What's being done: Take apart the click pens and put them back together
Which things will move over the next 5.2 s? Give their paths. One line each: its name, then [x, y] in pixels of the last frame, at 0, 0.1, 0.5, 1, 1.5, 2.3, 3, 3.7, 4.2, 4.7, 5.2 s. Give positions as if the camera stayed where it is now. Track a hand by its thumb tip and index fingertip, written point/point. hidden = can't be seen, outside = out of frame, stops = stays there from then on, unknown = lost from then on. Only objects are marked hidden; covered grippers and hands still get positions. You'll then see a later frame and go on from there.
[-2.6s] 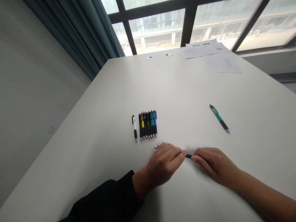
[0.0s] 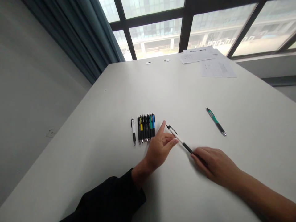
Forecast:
white click pen with black grip: [180, 141] [190, 129] [207, 119] [213, 120] stops
blue click pen with black grip: [154, 125] [154, 125] [154, 125] [154, 125] [154, 125] [155, 125] [187, 147] [186, 140] [186, 140] [186, 141] [186, 143]
left hand: [178, 141]/[166, 122] [177, 143]/[165, 122] [176, 146]/[174, 135] [176, 147]/[175, 139] [176, 147]/[174, 140] [156, 133]/[153, 131] [174, 149]/[174, 149] [167, 137]/[166, 136] [167, 137]/[165, 139] [166, 137]/[164, 143] [166, 138]/[164, 147]
right hand: [193, 155]/[197, 161] [200, 145]/[202, 150] [214, 134]/[218, 141] [217, 135]/[221, 141] [218, 135]/[222, 142] [206, 139]/[219, 147] [204, 149]/[197, 145] [209, 146]/[204, 145] [208, 145]/[204, 146] [207, 146]/[205, 148] [206, 146]/[206, 151]

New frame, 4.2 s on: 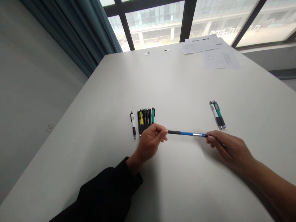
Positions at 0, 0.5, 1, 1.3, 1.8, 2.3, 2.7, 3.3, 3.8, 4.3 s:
blue click pen with black grip: [187, 134] [187, 135] [187, 136] [187, 137] [181, 141] [170, 147] [179, 154] [176, 150] stops
left hand: [168, 130]/[166, 133] [166, 131]/[165, 137] [167, 131]/[165, 141] [167, 131]/[164, 144] [159, 129]/[165, 140] [181, 146]/[184, 147] [192, 158]/[184, 155] [189, 155]/[182, 154] [188, 153]/[183, 152] [187, 153]/[183, 152]
right hand: [210, 139]/[206, 139] [209, 139]/[206, 141] [208, 139]/[207, 144] [208, 139]/[208, 145] [202, 148]/[203, 155] [193, 157]/[196, 168] [196, 152]/[201, 162] [194, 153]/[192, 149] [193, 150]/[192, 148] [196, 150]/[193, 153]

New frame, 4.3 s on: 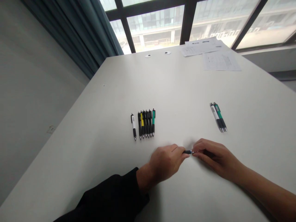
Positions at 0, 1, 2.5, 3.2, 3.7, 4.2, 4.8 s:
blue click pen with black grip: [175, 153] [173, 156] [171, 154] [163, 152] [163, 151] [160, 148] [172, 149]
thin pen ink refill: hidden hidden hidden [185, 151] [187, 152] [188, 150] [193, 150]
left hand: [188, 156]/[184, 154] [190, 158]/[180, 160] [188, 158]/[181, 156] [180, 152]/[177, 156] [183, 154]/[179, 154] [183, 154]/[175, 152] [180, 154]/[193, 146]
right hand: [197, 153]/[194, 155] [199, 157]/[189, 156] [198, 157]/[194, 158] [201, 145]/[197, 145] [197, 156]/[191, 155] [202, 152]/[199, 154] [200, 158]/[198, 153]

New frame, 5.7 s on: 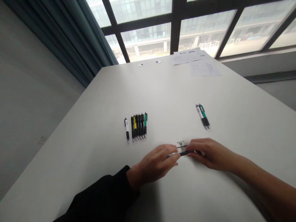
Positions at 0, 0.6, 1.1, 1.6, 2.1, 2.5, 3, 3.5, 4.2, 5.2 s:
blue click pen with black grip: [176, 155] [178, 154] [179, 155] [179, 155] [179, 154] [176, 149] [171, 140] [172, 142] [174, 145] [173, 145]
thin pen ink refill: [182, 147] [182, 147] [182, 147] [180, 147] [183, 137] [185, 130] [198, 127] [200, 126] hidden hidden
left hand: [177, 164]/[180, 158] [170, 161]/[166, 155] [168, 155]/[163, 154] [163, 147]/[160, 152] [169, 156]/[163, 154] [169, 153]/[170, 152] [163, 143]/[163, 150] [163, 145]/[164, 151] [165, 147]/[165, 152] [164, 149]/[167, 148]
right hand: [189, 154]/[186, 156] [195, 154]/[192, 154] [195, 151]/[196, 152] [190, 146]/[188, 146] [193, 140]/[195, 143] [194, 134]/[194, 135] [212, 123]/[210, 122] [210, 121]/[208, 121] [191, 142]/[191, 143] [190, 141]/[191, 146]

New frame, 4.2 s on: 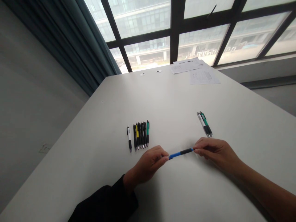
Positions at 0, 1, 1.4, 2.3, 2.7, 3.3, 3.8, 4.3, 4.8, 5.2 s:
blue click pen with black grip: [177, 154] [176, 154] [175, 158] [166, 150] [166, 150] [167, 152] [170, 154] [168, 152] [169, 153] [170, 155]
small metal pen spring: [183, 151] [183, 151] [183, 151] [183, 151] [189, 143] [187, 146] hidden hidden hidden hidden
left hand: [168, 157]/[169, 161] [168, 159]/[170, 157] [170, 163]/[174, 157] [164, 153]/[168, 151] [164, 153]/[168, 151] [165, 154]/[169, 152] [168, 157]/[173, 153] [166, 155]/[170, 151] [167, 157]/[171, 153] [169, 158]/[173, 154]
right hand: [195, 151]/[194, 152] [193, 150]/[195, 156] [190, 156]/[190, 157] [191, 153]/[182, 149] [192, 145]/[191, 147] [193, 148]/[190, 149] [189, 153]/[186, 154] stops

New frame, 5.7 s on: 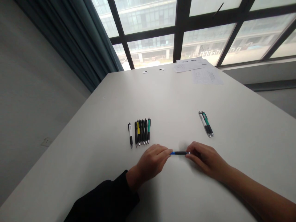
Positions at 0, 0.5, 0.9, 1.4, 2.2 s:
blue click pen with black grip: [172, 154] [172, 154] [174, 155] [177, 157] [176, 146]
left hand: [170, 156]/[174, 152] [170, 156]/[174, 153] [172, 157]/[174, 155] [173, 152]/[176, 147] [178, 144]/[171, 128]
right hand: [187, 154]/[189, 157] [188, 154]/[191, 159] [189, 152]/[194, 162] [184, 164]/[183, 168] [181, 163]/[185, 168]

